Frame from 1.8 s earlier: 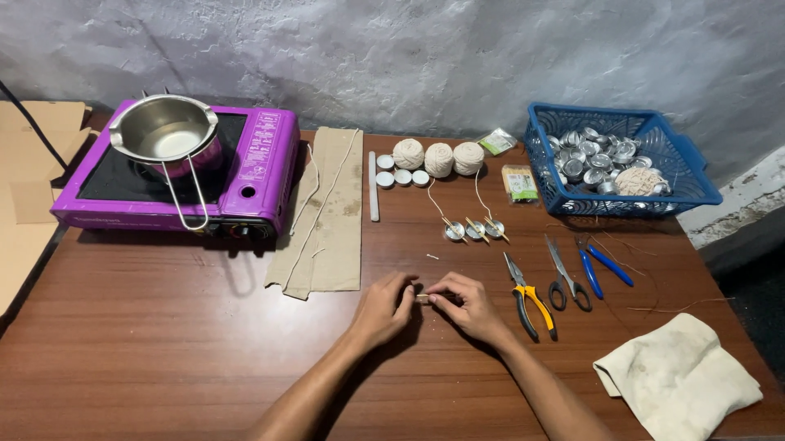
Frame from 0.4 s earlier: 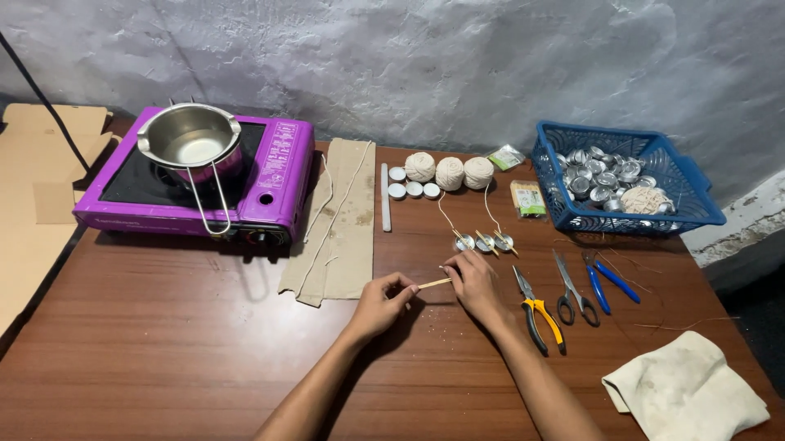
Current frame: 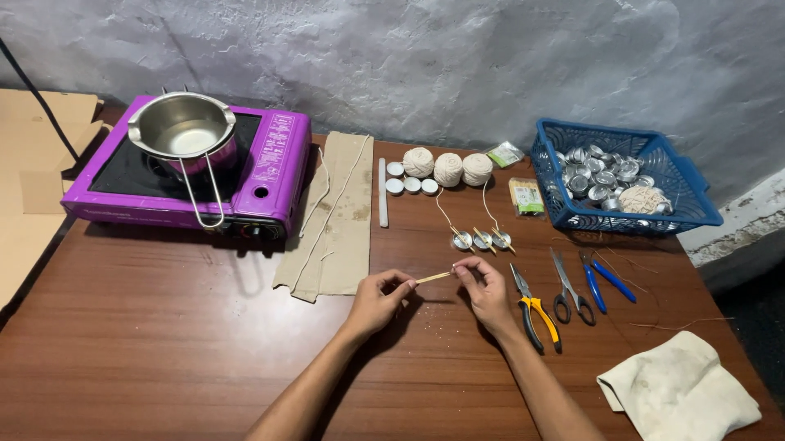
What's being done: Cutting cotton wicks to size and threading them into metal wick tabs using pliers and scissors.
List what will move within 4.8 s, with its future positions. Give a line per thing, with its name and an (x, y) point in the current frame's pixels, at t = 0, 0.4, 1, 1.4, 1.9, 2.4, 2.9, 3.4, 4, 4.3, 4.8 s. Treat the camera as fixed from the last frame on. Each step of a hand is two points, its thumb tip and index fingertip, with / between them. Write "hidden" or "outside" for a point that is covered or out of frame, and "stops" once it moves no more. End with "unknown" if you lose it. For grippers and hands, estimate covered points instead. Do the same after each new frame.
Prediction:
right hand: (457, 268)/(452, 266) (453, 271)/(448, 269) (451, 272)/(446, 270) (445, 275)/(443, 268) (442, 278)/(440, 272) (432, 285)/(432, 283) (431, 283)/(431, 284) (429, 283)/(429, 281) (436, 289)/(443, 259) (435, 287)/(430, 279) (430, 292)/(426, 288)

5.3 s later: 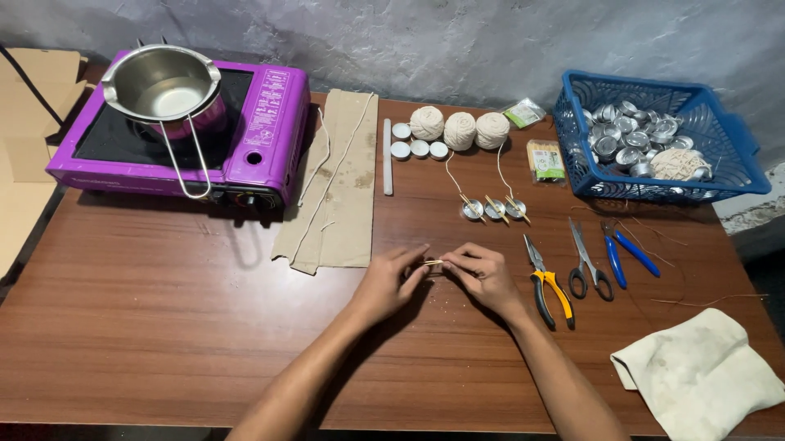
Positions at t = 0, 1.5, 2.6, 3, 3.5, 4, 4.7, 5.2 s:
left hand: (427, 267)/(432, 249) (418, 268)/(425, 263) (427, 269)/(432, 261) (428, 272)/(435, 264) (426, 273)/(433, 264) (425, 271)/(431, 267) stops

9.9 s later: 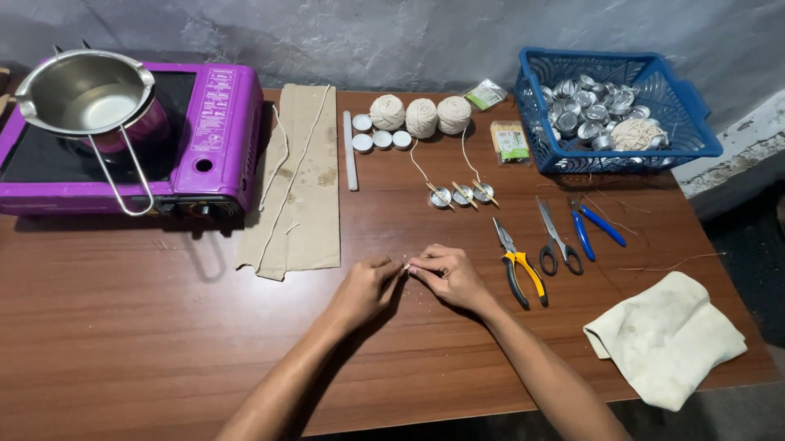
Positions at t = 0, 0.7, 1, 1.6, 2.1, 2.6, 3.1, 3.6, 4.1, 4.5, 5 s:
right hand: (411, 270)/(402, 263) (413, 268)/(401, 261) (410, 269)/(401, 261) (414, 254)/(406, 255) (413, 267)/(407, 263) stops

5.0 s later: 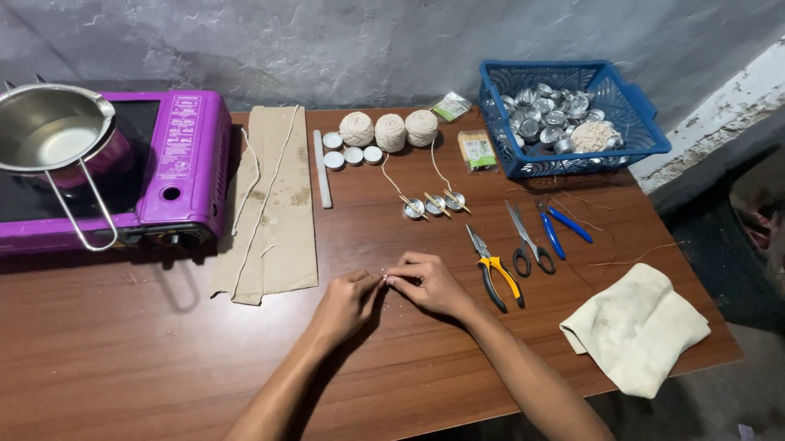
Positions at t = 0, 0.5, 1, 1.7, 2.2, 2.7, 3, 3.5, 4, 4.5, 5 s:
pair of wooden toothpicks: (385, 278) (387, 280) (387, 280) (388, 279) (388, 278) (384, 278) (387, 277) (384, 276) (367, 258) (373, 264) (377, 268)
short white cotton wick: (385, 279) (383, 282) (383, 281) (384, 280) (384, 279) (380, 279) (383, 279) (380, 278) (363, 262) (371, 267) (374, 273)
thin copper wire: (612, 240) (602, 251) (595, 260) (567, 259) (589, 243) (635, 257) (580, 287) (439, 293) (410, 276) (371, 298) (390, 287)
left hand: (381, 287)/(385, 288) (380, 291)/(386, 287) (380, 291)/(385, 288) (381, 290)/(386, 287) (381, 287)/(385, 286) (378, 286)/(383, 285) (378, 287)/(385, 282) (377, 285)/(383, 279) (362, 267)/(366, 260) (368, 273)/(373, 265) (368, 282)/(373, 277)
right hand: (390, 280)/(379, 274) (526, 248)/(523, 244) (598, 271)/(596, 263) (567, 262)/(566, 258) (599, 242)/(598, 240) (654, 254)/(655, 251) (583, 282)/(586, 258) (449, 279)/(447, 274) (426, 277)/(421, 272) (378, 314)/(383, 295) (405, 287)/(399, 284)

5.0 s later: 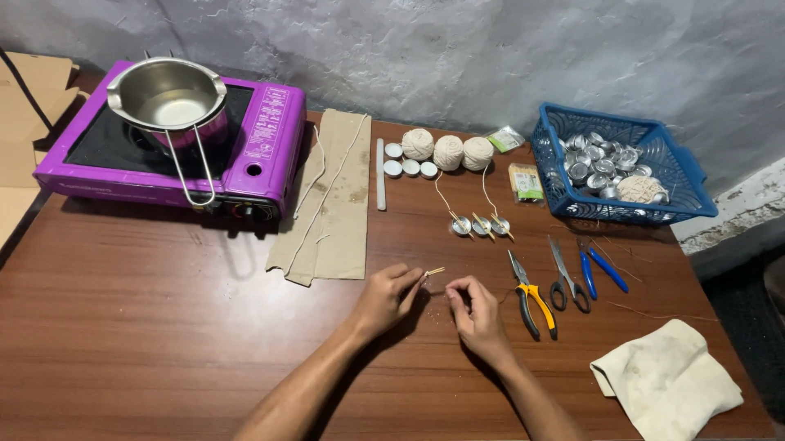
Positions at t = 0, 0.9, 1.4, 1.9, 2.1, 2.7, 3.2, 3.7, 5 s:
pair of wooden toothpicks: (430, 272) (438, 285) (442, 289) stops
short white cotton wick: (427, 276) (436, 286) (439, 290) stops
left hand: (420, 282)/(425, 279) (429, 297)/(434, 295) stops

